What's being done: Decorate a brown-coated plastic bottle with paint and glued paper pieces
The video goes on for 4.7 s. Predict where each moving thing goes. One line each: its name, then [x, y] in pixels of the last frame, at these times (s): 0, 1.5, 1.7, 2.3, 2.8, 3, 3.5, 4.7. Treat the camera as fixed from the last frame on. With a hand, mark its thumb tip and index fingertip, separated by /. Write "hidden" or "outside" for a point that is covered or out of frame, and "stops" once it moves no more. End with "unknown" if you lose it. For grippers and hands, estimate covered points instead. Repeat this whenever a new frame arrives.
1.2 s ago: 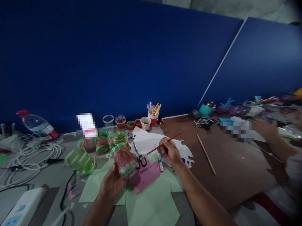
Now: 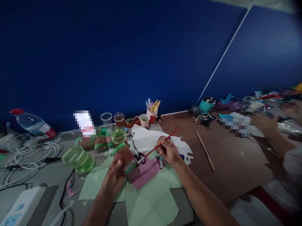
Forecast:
left hand: [121, 159]/[124, 150] [125, 159]/[126, 151] [127, 160]/[126, 152] [125, 159]/[127, 150] [120, 163]/[123, 156] [120, 164]/[123, 158] [117, 164]/[124, 155] [120, 162]/[122, 158]

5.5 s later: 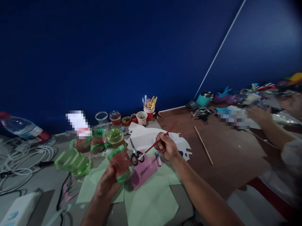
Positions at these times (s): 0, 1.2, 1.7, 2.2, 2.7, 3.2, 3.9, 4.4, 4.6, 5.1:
brown-coated bottle with green trim: [121, 164] [125, 162] [124, 160] [127, 160] [125, 159] [125, 159] [124, 159] [124, 160] [124, 161] [124, 164]
left hand: [112, 166]/[121, 154] [117, 164]/[122, 155] [117, 164]/[121, 154] [121, 163]/[126, 155] [120, 161]/[123, 154] [121, 160]/[123, 156] [113, 159]/[121, 152] [116, 159]/[123, 151] [115, 160]/[124, 153] [114, 163]/[124, 153]

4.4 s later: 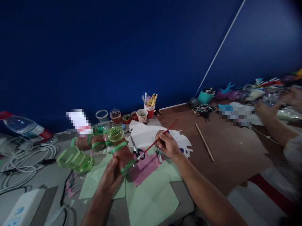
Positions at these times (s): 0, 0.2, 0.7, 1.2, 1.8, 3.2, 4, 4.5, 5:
red paintbrush: [158, 139] [158, 140] [160, 138] [160, 138] [158, 138] [160, 138] [147, 158] [149, 155] [153, 152]
left hand: [117, 157]/[123, 149] [115, 158]/[124, 150] [115, 161]/[124, 151] [114, 161]/[124, 151] [114, 162]/[123, 151] [117, 158]/[121, 150] [123, 159]/[126, 149] [122, 159]/[126, 149] [121, 159]/[125, 148]
right hand: [159, 133]/[158, 140] [158, 133]/[157, 140] [163, 130]/[161, 137] [162, 131]/[161, 137] [159, 131]/[158, 138] [162, 131]/[161, 138] [137, 162]/[138, 149] [139, 160]/[140, 148] [145, 152]/[143, 148]

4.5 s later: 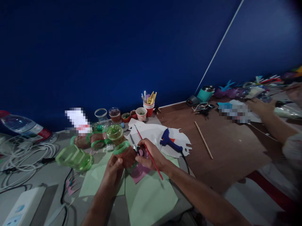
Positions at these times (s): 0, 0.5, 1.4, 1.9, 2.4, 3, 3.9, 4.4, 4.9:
red paintbrush: [148, 153] [153, 150] [153, 167] [152, 170] [157, 150] [152, 162] [150, 165] stops
right hand: [138, 158]/[139, 146] [144, 150]/[142, 146] [143, 159]/[136, 156] [141, 161]/[136, 161] [148, 145]/[146, 145] [143, 159]/[140, 155] [143, 163]/[139, 161] stops

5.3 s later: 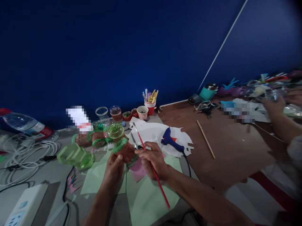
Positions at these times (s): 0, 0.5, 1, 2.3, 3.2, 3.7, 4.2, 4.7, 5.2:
red paintbrush: [151, 163] [153, 164] [156, 161] [157, 154] [154, 147] [147, 156] [147, 154] [174, 139] [158, 138]
left hand: [122, 155]/[127, 145] [122, 154]/[126, 144] [119, 153]/[124, 142] [120, 153]/[127, 144] [116, 152]/[122, 144] [116, 153]/[121, 144] [119, 153]/[125, 144] [121, 153]/[123, 145] [119, 152]/[122, 145]
right hand: [143, 160]/[139, 160] [145, 159]/[141, 158] [148, 155]/[143, 154] [146, 149]/[145, 147] [144, 147]/[144, 139] [135, 167]/[140, 142] [135, 163]/[141, 142] [171, 131]/[161, 128] [165, 126]/[158, 135]

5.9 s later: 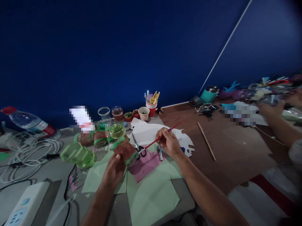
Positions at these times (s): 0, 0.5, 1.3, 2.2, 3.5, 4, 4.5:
red paintbrush: [160, 137] [159, 140] [160, 139] [162, 135] [136, 103] [133, 104] hidden
left hand: [120, 153]/[123, 145] [117, 155]/[122, 149] [117, 155]/[121, 152] [119, 154]/[122, 149] [122, 157]/[128, 147] stops
right hand: [163, 129]/[161, 136] [165, 129]/[163, 136] [163, 130]/[161, 137] [163, 128]/[162, 135] [130, 106]/[128, 109] [128, 106]/[129, 108] unknown

